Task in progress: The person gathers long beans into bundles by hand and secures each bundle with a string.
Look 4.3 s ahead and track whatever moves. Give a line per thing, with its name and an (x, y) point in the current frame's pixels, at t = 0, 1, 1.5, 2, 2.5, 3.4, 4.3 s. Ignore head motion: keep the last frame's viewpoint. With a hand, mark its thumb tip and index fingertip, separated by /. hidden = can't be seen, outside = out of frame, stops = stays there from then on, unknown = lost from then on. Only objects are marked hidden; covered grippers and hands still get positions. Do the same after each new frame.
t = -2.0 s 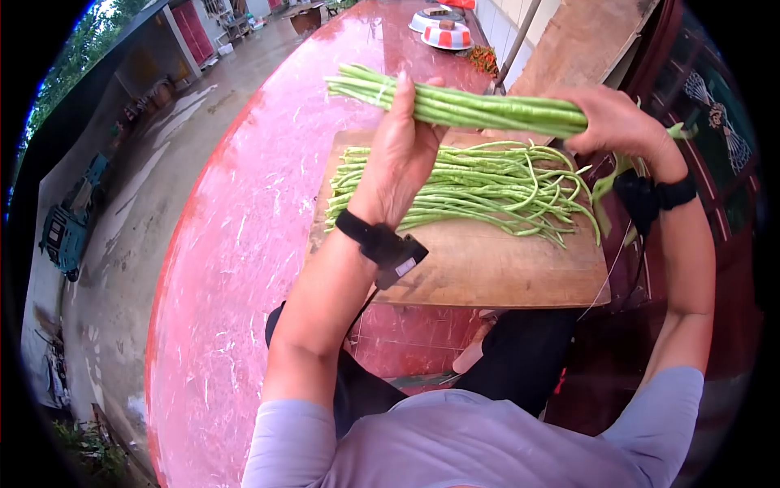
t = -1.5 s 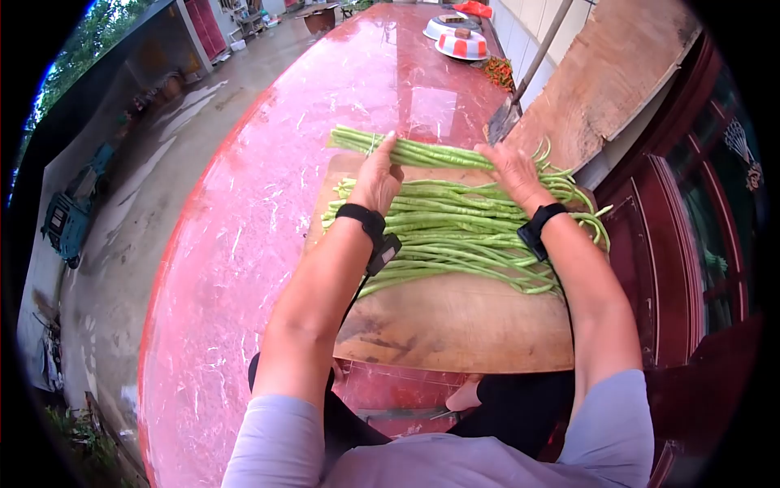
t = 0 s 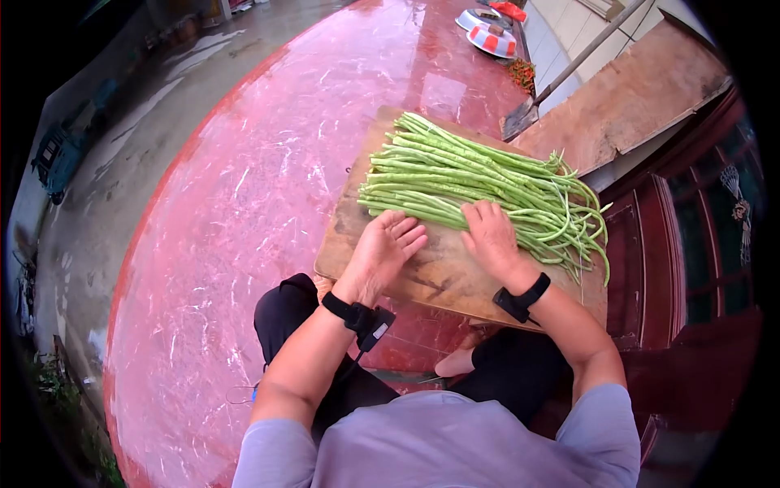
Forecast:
gathered bunch of long beans: (457, 212) (452, 252) (445, 254) (452, 261) (455, 275) (455, 266) (457, 267)
left hand: (400, 213)/(409, 216) (382, 209)/(399, 209) (382, 212)/(403, 202) (384, 213)/(401, 221) (391, 225)/(406, 222) stops
right hand: (467, 233)/(466, 213) (456, 277)/(457, 264) (450, 270)/(451, 266) (456, 276)/(458, 272) (467, 239)/(467, 226) (468, 284)/(469, 274) (470, 284)/(476, 277)

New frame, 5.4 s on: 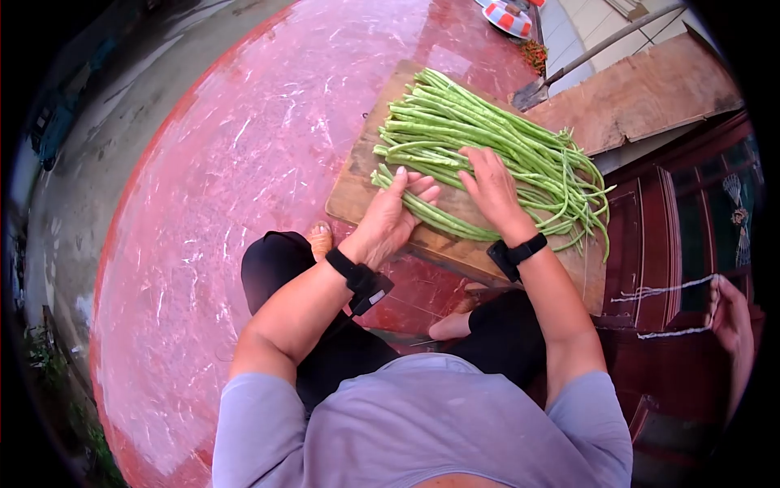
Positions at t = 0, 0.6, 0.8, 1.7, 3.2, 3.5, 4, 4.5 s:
gathered bunch of long beans: (466, 229) (458, 225) (455, 223) (456, 216) (472, 205) (472, 223) (461, 234) (457, 233)
left hand: (401, 169)/(416, 177) (399, 163)/(414, 160) (400, 161)/(419, 158) (405, 160)/(419, 163) (366, 154)/(378, 165) (384, 164)/(397, 175) (387, 165)/(401, 166) (395, 160)/(409, 159)
right hand: (464, 173)/(464, 158) (468, 200)/(471, 194) (462, 216)/(464, 208) (467, 219)/(467, 207) (578, 211)/(578, 201) (591, 237)/(589, 220) (478, 209)/(472, 188) (463, 211)/(457, 197)

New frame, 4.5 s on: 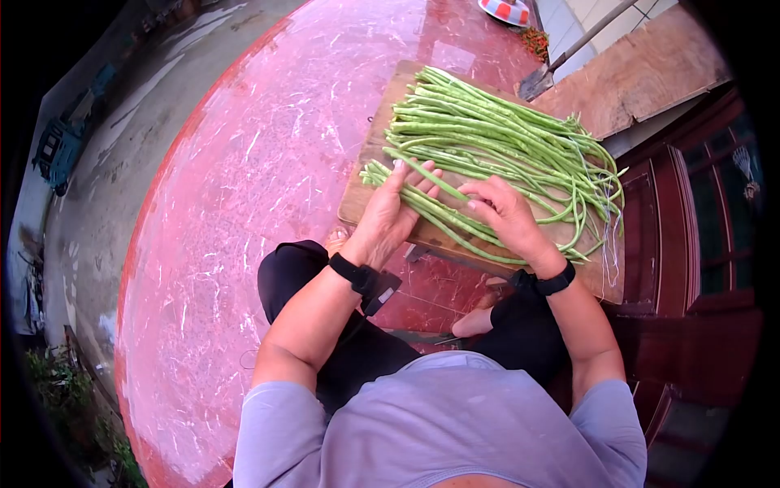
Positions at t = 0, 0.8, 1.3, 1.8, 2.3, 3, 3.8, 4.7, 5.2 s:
left hand: (401, 162)/(416, 159) (399, 171)/(414, 177) (402, 174)/(420, 177) (410, 165)/(427, 162) (408, 164)/(425, 160) (409, 169)/(420, 170) (410, 177)/(422, 181) (409, 166)/(422, 160) (409, 163)/(425, 160)
right hand: (473, 206)/(466, 193) (474, 184)/(473, 162) (469, 194)/(473, 180) (469, 198)/(473, 189) (456, 209)/(459, 202) (465, 209)/(465, 205) (453, 184)/(456, 172) (465, 190)/(463, 180) (465, 193)/(463, 184)

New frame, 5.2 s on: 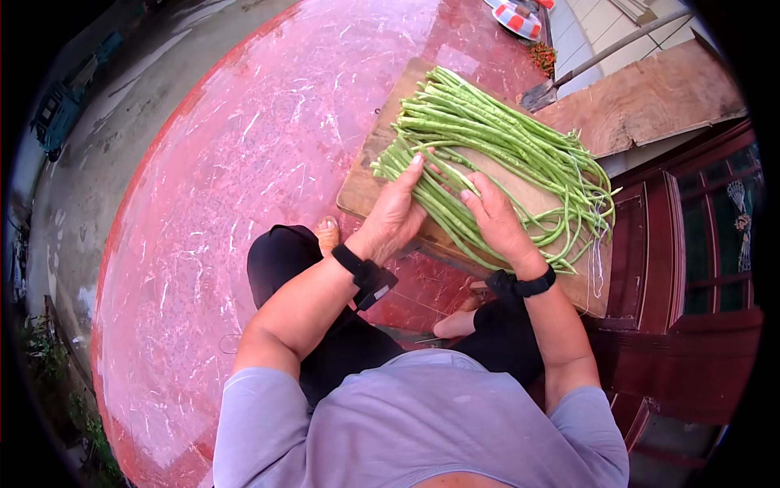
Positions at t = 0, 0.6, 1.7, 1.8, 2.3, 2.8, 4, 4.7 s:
left hand: (416, 158)/(431, 156) (423, 153)/(443, 154) (423, 157)/(441, 159) (427, 157)/(449, 159) (425, 168)/(435, 172) (418, 174)/(421, 173) (428, 163)/(444, 163) (424, 160)/(427, 159)
right hand: (467, 194)/(466, 185) (461, 192)/(458, 174) (478, 192)/(480, 177) (466, 189)/(466, 176) (447, 201)/(444, 189) (466, 185)/(473, 174) (474, 201)/(472, 191) (457, 222)/(474, 177)

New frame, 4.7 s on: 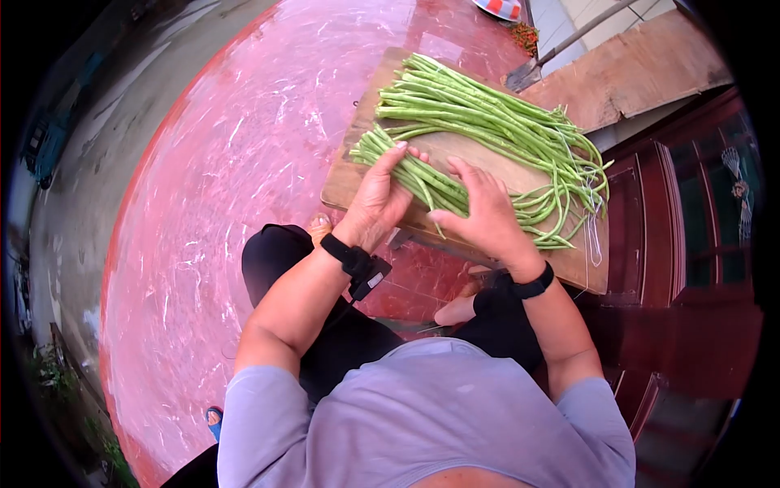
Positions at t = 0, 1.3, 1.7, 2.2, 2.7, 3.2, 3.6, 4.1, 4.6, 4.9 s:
gathered bunch of long beans: (458, 200) (455, 216) (457, 219) (455, 214) (454, 213) (452, 211) (456, 195) (461, 197) (477, 192) (474, 193)
left hand: (403, 147)/(405, 145) (402, 156)/(402, 163) (401, 156)/(402, 161) (409, 151)/(417, 148) (409, 149)/(425, 147) (411, 148)/(429, 141) (410, 136)/(415, 143) (435, 148)/(436, 150) (414, 136)/(413, 143) (395, 133)/(393, 138)
right hand: (440, 206)/(454, 159) (422, 134)/(416, 129) (462, 75)/(457, 76) (422, 148)/(421, 145) (431, 147)/(429, 143) (428, 167)/(429, 161) (448, 204)/(462, 158) (452, 208)/(459, 179) (515, 227)/(519, 196) (515, 229)/(529, 202)

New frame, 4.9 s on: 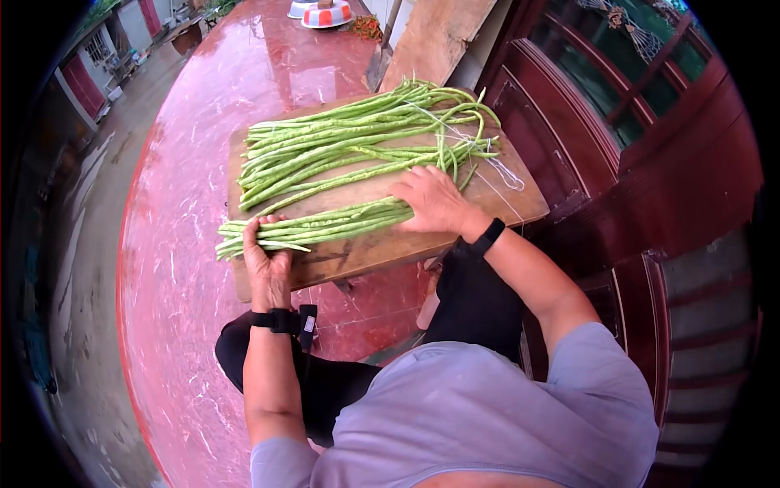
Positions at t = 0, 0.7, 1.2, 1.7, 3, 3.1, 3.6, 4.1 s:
gathered bunch of long beans: (344, 221) (346, 248) (339, 251) (337, 252) (332, 262) (330, 264) (317, 274) (303, 279)
white string: (490, 156) (494, 164) (496, 169) (498, 170) (498, 38) (501, 34) (357, 121) (268, 201)
left hand: (255, 217)/(257, 221) (242, 226)/(243, 231) (236, 224)/(240, 225) (238, 223)/(242, 223) (241, 226)/(246, 219) (241, 228)/(246, 218) (239, 234)/(245, 226) (242, 233)/(248, 220)
right hand: (402, 224)/(397, 194) (450, 134)/(457, 131) (521, 173)/(523, 171) (511, 172)/(514, 171) outside outside (338, 68)/(340, 73) (237, 202)/(242, 200)

